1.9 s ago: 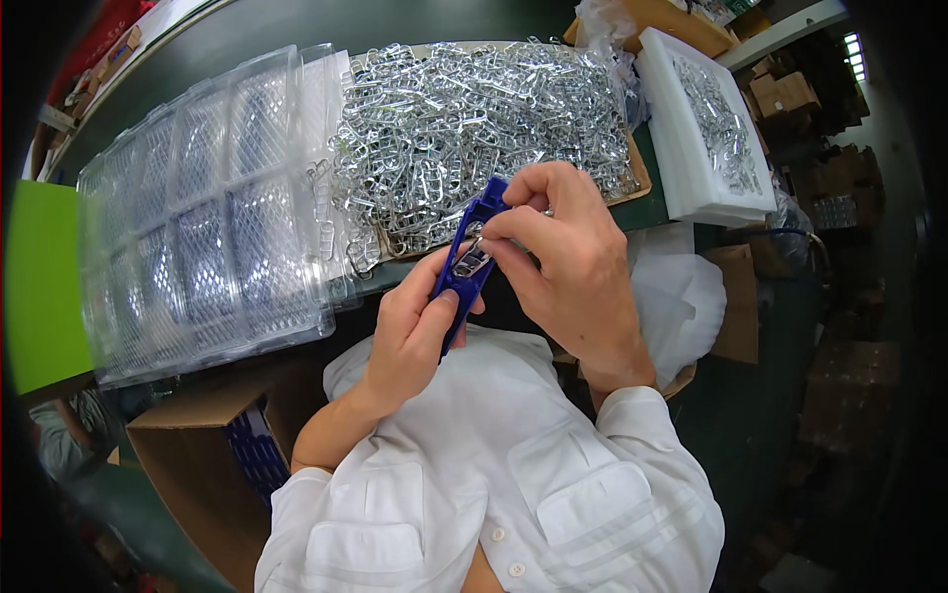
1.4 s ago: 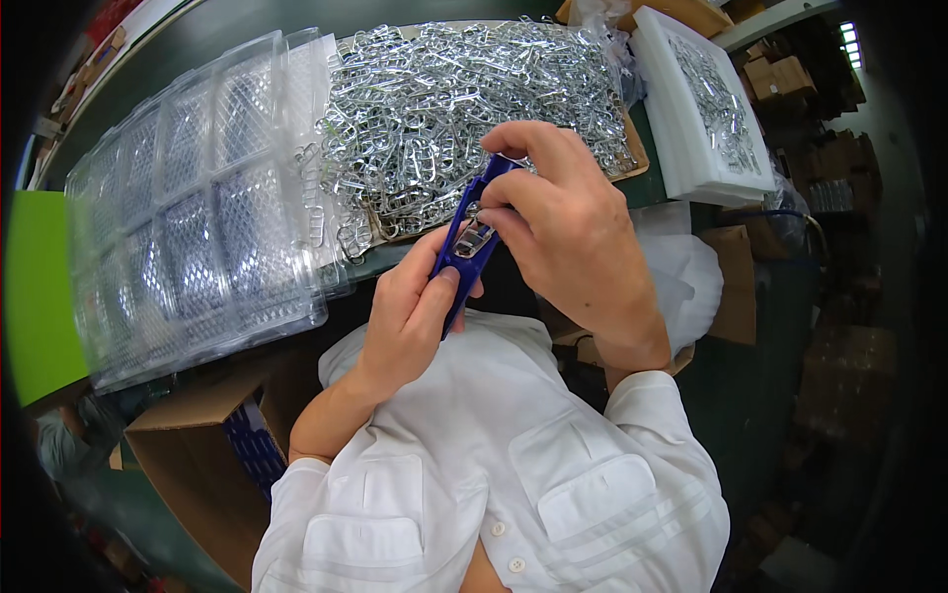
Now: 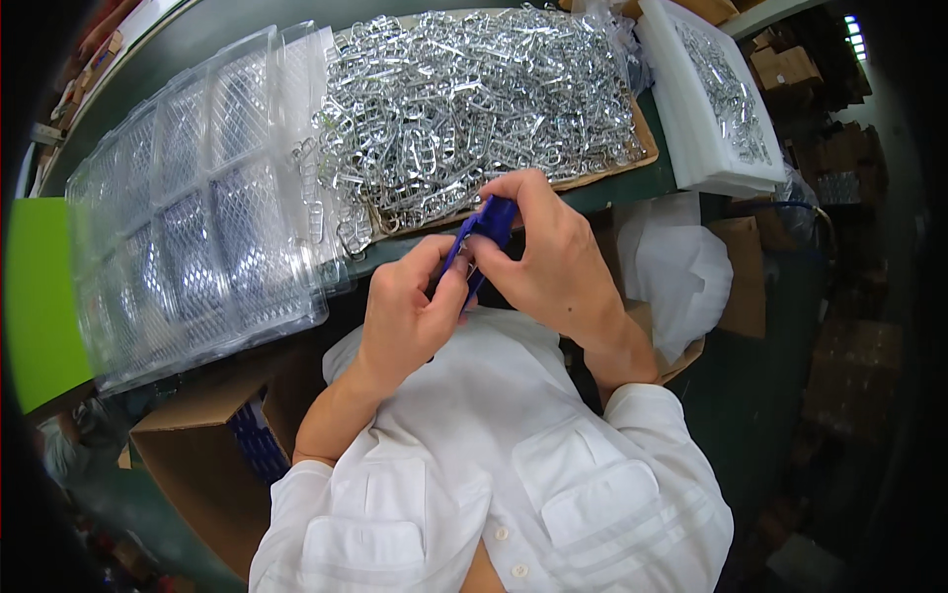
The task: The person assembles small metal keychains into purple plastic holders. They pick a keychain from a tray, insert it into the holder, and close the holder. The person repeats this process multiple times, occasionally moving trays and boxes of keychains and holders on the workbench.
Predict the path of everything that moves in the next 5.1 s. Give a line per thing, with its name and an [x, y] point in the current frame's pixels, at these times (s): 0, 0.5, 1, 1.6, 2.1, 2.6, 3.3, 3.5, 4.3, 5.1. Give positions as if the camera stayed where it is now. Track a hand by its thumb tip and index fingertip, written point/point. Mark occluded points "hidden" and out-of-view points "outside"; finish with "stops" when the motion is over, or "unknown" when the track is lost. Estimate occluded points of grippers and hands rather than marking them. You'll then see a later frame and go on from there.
purple plastic holder: [467, 259] [453, 270] [494, 265] [487, 258] [470, 223] outside [170, 50] [139, 94] stops
silver metal keychain insert: [467, 261] [462, 243] [505, 273] [516, 244] [491, 220] hidden hidden hidden hidden hidden
left hand: [460, 259]/[471, 256] [451, 255]/[471, 246] [507, 307]/[491, 234] [505, 315]/[480, 243] [448, 297]/[464, 244] outside [187, 470]/[181, 464] [276, 496]/[273, 490] [250, 484]/[246, 478] [428, 367]/[437, 347]
right hand: [479, 239]/[495, 190] [491, 218]/[491, 181] [567, 262]/[554, 182] [570, 232]/[548, 163] [575, 229]/[561, 162] [578, 203]/[579, 176] outside [550, 8]/[545, 6] outside [512, 369]/[503, 357]

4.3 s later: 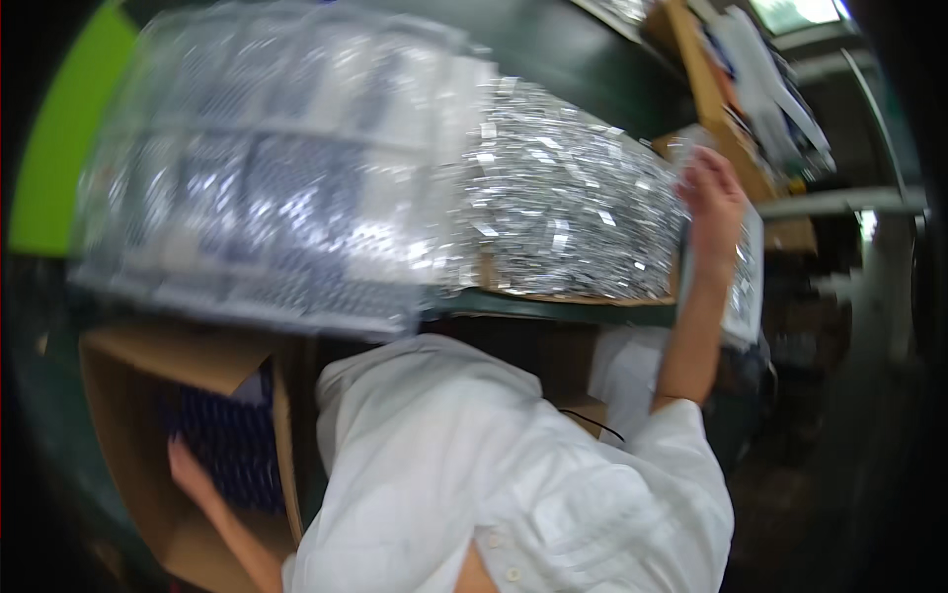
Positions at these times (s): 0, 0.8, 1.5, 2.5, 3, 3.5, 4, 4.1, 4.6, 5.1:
purple plastic holder: hidden [526, 421] [627, 267] [587, 335] [578, 335] [574, 335] [570, 324] [571, 322] [562, 331] [566, 328]
silver metal keychain insert: hidden [535, 435] [649, 366] [596, 337] [580, 332] [575, 336] [571, 323] stops
left hand: [178, 437]/[173, 427] [512, 410]/[518, 396] [626, 266]/[631, 256] [572, 347]/[578, 332] [571, 342]/[569, 342] [566, 338]/[569, 338] [561, 329]/[565, 323] [562, 328]/[564, 322] [560, 325]/[563, 322] [564, 334]/[569, 320]
right hand: [695, 167]/[693, 151] [552, 428]/[557, 418] [649, 372]/[666, 368] [612, 329]/[630, 319] [590, 331]/[619, 303] [586, 331]/[616, 308] [582, 321]/[614, 293] [588, 320]/[624, 290] [585, 324]/[605, 314] [585, 328]/[602, 317]

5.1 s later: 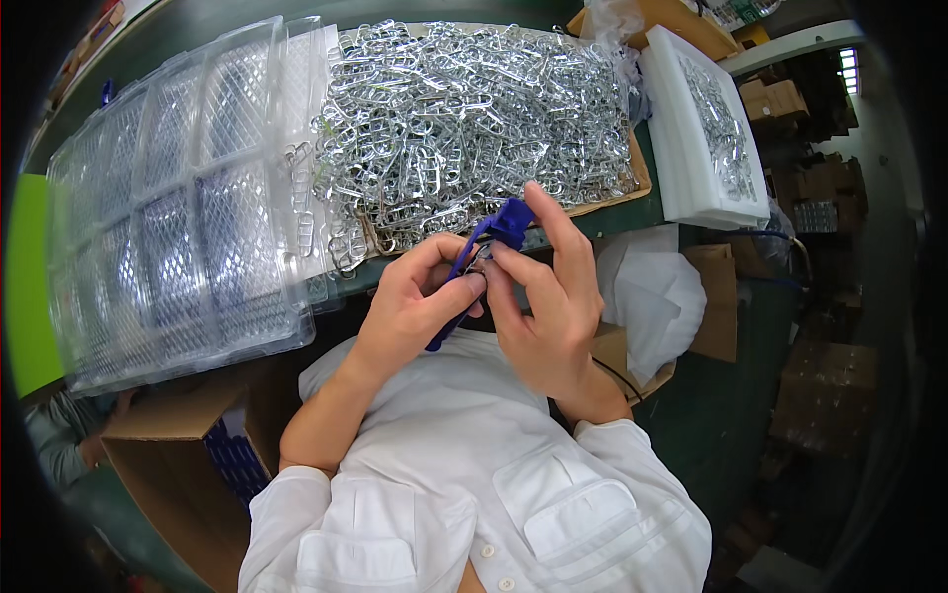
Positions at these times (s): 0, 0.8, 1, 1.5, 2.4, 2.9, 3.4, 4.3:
purple plastic holder: [472, 271] [465, 256] [468, 258] [467, 269] [474, 277] [521, 305] [517, 323] outside
silver metal keychain insert: [480, 258] [485, 245] [482, 261] [477, 259] [492, 288] [516, 314] [545, 343] outside
left hand: [477, 278]/[481, 258] [465, 292]/[463, 241] [467, 298]/[465, 239] [466, 299]/[464, 248] [483, 290]/[491, 285] [491, 353]/[516, 296] [479, 364]/[499, 319] outside
right hand: [497, 262]/[505, 243] [509, 245]/[515, 232] [512, 244]/[518, 236] [503, 239]/[507, 232] [512, 280]/[537, 249] [568, 314]/[598, 289] [585, 321]/[608, 310] [583, 255]/[605, 229]

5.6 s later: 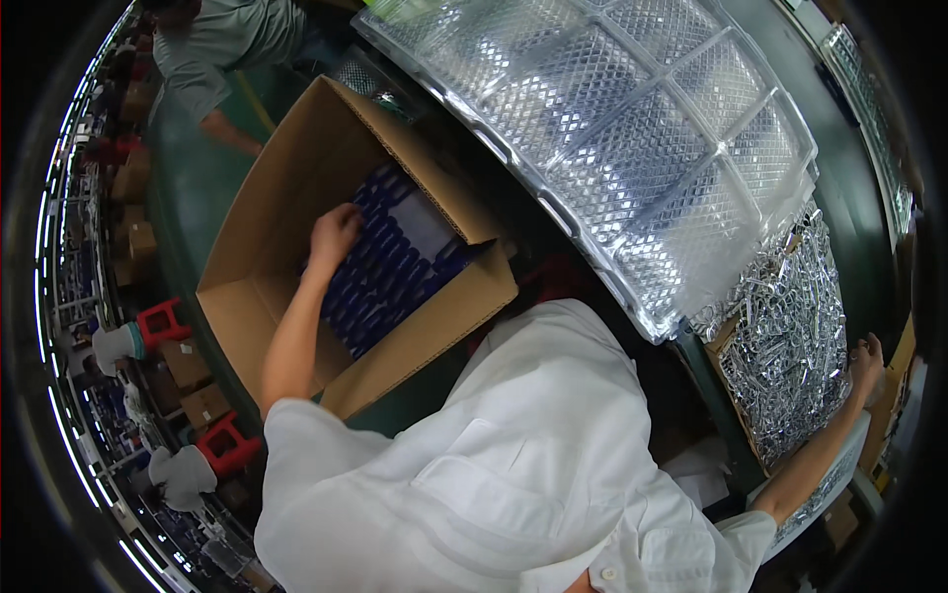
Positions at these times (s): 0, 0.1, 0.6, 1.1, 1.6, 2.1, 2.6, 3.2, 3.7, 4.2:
purple plastic holder: hidden hidden hidden hidden [326, 227] [641, 446] [671, 439] [689, 423] [699, 418] [689, 409]
silver metal keychain insert: hidden hidden [805, 452] [783, 455] [759, 458] [733, 459] [724, 475] [706, 436] [697, 417] [690, 407]
left hand: [356, 214]/[357, 207] [371, 213]/[367, 201] [393, 215]/[382, 198] [424, 186]/[424, 161] [265, 220]/[283, 203] [664, 459]/[664, 443] [678, 442]/[681, 430] [669, 433]/[689, 423] [687, 417]/[679, 414] [682, 412]/[668, 413]
right hand: [863, 339]/[869, 332] [867, 344]/[872, 334] [808, 460]/[822, 450] [787, 409]/[799, 395] [771, 450]/[778, 443] [744, 469]/[752, 460] [730, 476]/[743, 479] [718, 441]/[726, 450] [715, 421]/[745, 422] [702, 411]/[721, 408]

